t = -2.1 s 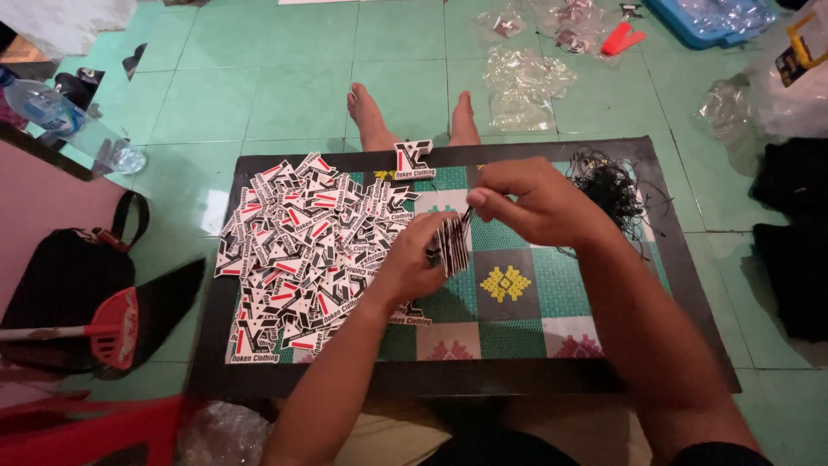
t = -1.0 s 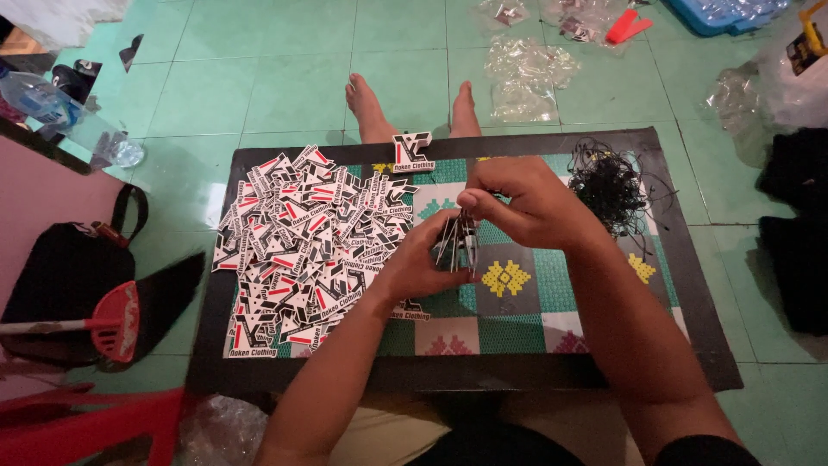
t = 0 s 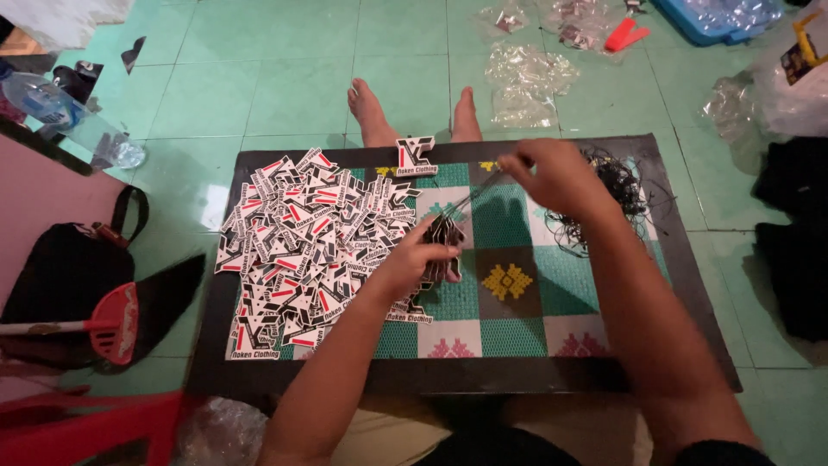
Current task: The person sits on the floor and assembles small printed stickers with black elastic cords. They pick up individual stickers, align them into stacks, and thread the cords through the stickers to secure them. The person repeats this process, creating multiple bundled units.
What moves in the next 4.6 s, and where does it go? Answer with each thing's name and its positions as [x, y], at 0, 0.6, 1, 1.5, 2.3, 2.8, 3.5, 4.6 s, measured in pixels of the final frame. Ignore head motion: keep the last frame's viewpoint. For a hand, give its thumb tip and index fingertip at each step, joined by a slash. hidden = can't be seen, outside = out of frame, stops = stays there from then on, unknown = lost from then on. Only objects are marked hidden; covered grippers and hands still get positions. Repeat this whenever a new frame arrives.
bundle of printed tags with black cords: [444, 246] [452, 249] [455, 250] [460, 249] [469, 249] [464, 249] [454, 243] [456, 241]
left hand: [459, 249]/[459, 224] [471, 238]/[470, 237] [474, 237]/[474, 238] [470, 238]/[467, 242] [477, 270]/[468, 225] [475, 261]/[461, 250] [469, 259]/[462, 236] [468, 260]/[462, 236]
right hand: [503, 164]/[518, 174] [449, 292]/[434, 209] [443, 286]/[436, 224] [440, 281]/[440, 220] [452, 250]/[448, 227] [465, 243]/[453, 221] [460, 272]/[472, 222] [465, 270]/[467, 248]

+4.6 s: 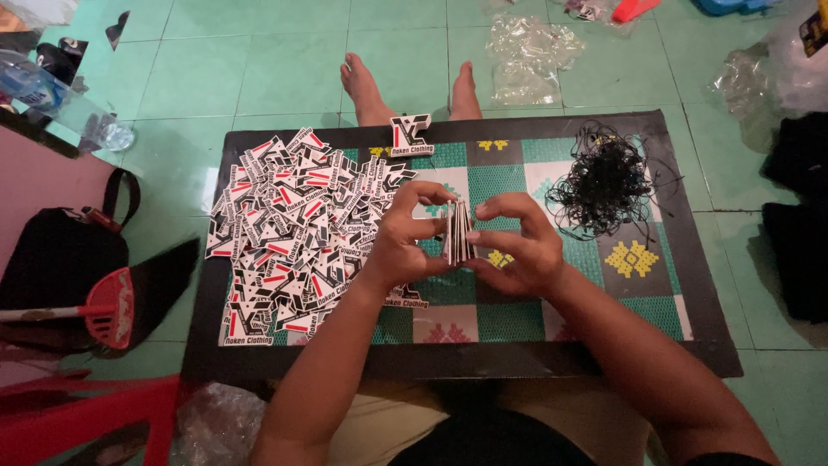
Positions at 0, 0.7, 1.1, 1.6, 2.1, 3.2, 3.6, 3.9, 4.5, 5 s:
left hand: [470, 252]/[464, 226] [475, 261]/[467, 231] [475, 263]/[466, 230] [475, 267]/[467, 231] [475, 269]/[468, 232] [473, 256]/[466, 229] [474, 264]/[464, 229] [471, 259]/[465, 233] [477, 266]/[461, 247] [462, 225]/[449, 223]
right hand: [467, 262]/[470, 239] [468, 265]/[470, 243] [468, 266]/[469, 243] [469, 263]/[470, 241] [471, 264]/[470, 242] [466, 265]/[467, 243] [458, 272]/[474, 224] [453, 288]/[463, 212] [457, 278]/[465, 213] [456, 274]/[463, 203]

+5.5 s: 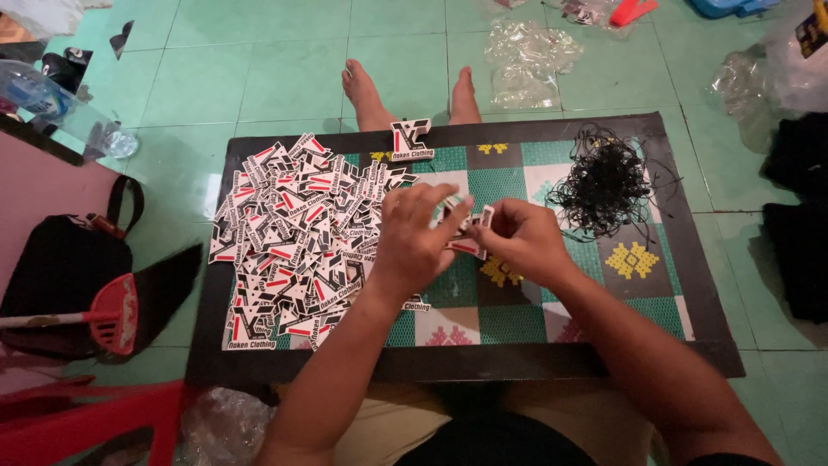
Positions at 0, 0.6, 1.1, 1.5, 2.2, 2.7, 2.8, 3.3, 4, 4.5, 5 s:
bundle of printed tags with black cords: [468, 234] [471, 207] [458, 212] [454, 213] [457, 218] [449, 270] [452, 276] [439, 280] [437, 233] [442, 227] [465, 247]
left hand: [452, 229]/[469, 201] [469, 220]/[465, 221] [448, 216]/[454, 216] [463, 226]/[446, 235] [460, 236]/[444, 233] [450, 289]/[435, 275] [451, 297]/[447, 280] [435, 292]/[422, 284] [436, 241]/[432, 212] [439, 228]/[435, 203] [470, 250]/[467, 217]
right hand: [475, 232]/[482, 229] [490, 205]/[490, 213] [467, 230]/[469, 232] [459, 246]/[470, 242] [453, 256]/[468, 251] [485, 272]/[481, 175] [471, 304]/[454, 199] [482, 267]/[473, 272] [529, 218]/[528, 225] [506, 250]/[504, 209] [475, 239]/[470, 227]

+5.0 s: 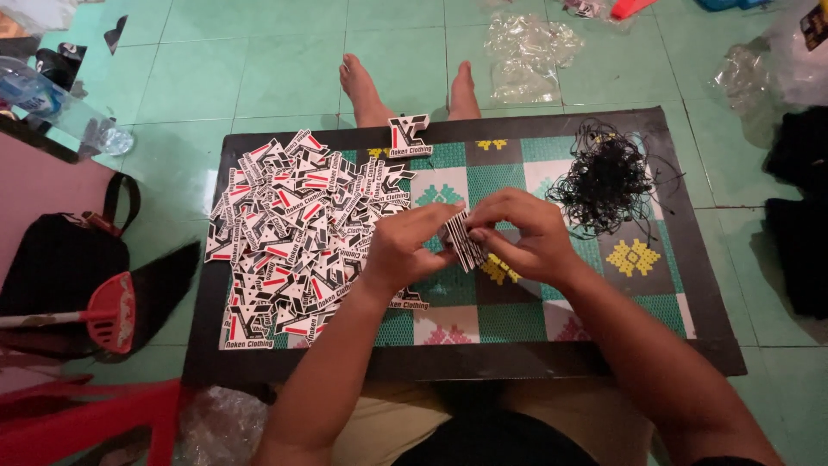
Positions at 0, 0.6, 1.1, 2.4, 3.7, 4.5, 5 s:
bundle of printed tags with black cords: [463, 241] [468, 251] [470, 258] [462, 245] stops
left hand: [468, 244]/[465, 210] [475, 257]/[470, 224] [478, 264]/[474, 237] [469, 251]/[458, 219] [468, 250]/[455, 215] [471, 242]/[459, 213] [467, 243]/[458, 214]

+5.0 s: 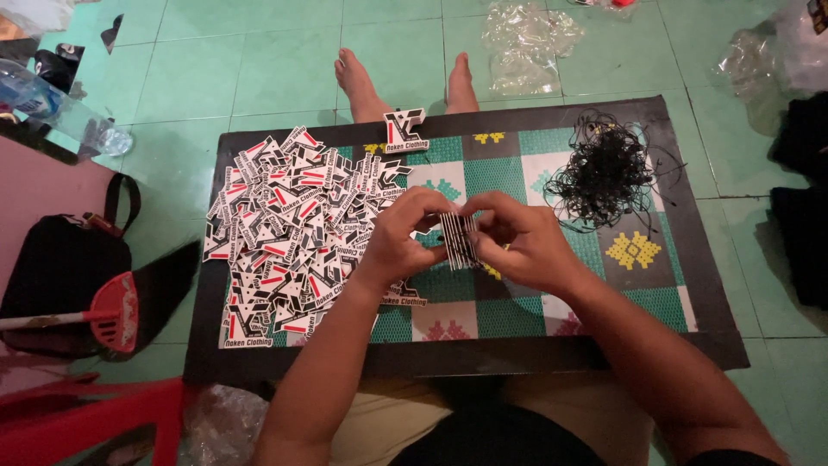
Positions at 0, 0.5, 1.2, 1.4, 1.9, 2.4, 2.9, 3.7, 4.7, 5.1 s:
bundle of printed tags with black cords: [458, 241] [458, 240] [457, 233] [456, 229] [462, 230] [459, 229] [458, 232] [441, 249] [438, 245] [438, 242]
left hand: [465, 239]/[455, 210] [463, 241]/[453, 211] [462, 238]/[454, 202] [462, 234]/[456, 195] [462, 238]/[461, 198] [459, 244]/[462, 194] [453, 248]/[461, 200] [454, 261]/[460, 246] [445, 254]/[451, 243] [444, 255]/[448, 242]
right hand: [476, 239]/[462, 213] [475, 236]/[465, 211] [475, 234]/[464, 202] [475, 239]/[468, 189] [476, 259]/[461, 209] [484, 252]/[465, 203] [499, 205]/[494, 203] [543, 157]/[534, 165] [529, 180]/[531, 173] [451, 282]/[443, 194]

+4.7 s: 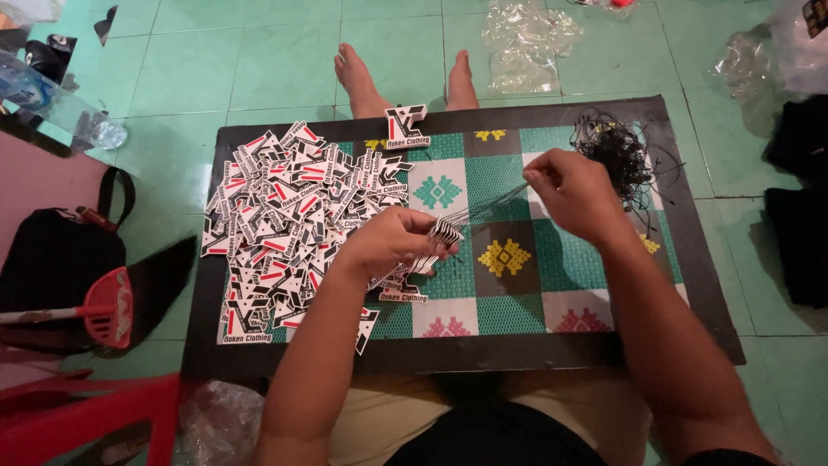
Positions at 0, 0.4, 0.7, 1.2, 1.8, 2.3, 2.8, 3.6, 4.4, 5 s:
bundle of printed tags with black cords: [439, 242] [439, 240] [437, 240] [439, 245] [438, 235] [440, 224] [452, 212] [453, 220] [451, 224] [445, 222]
left hand: [446, 252]/[451, 240] [445, 252]/[448, 240] [440, 256]/[445, 239] [441, 261]/[441, 247] [440, 250]/[437, 242] [434, 239]/[436, 202] [455, 229]/[453, 185] [465, 236]/[454, 204] [476, 259]/[467, 197] [461, 238]/[462, 209]
right hand: [530, 178]/[532, 171] [451, 280]/[445, 191] [460, 246]/[437, 215] [501, 204]/[490, 199] [529, 175]/[524, 168] [538, 168]/[538, 167] [525, 148]/[523, 150] [495, 111]/[491, 113] [465, 145]/[459, 143] [494, 129]/[499, 126]

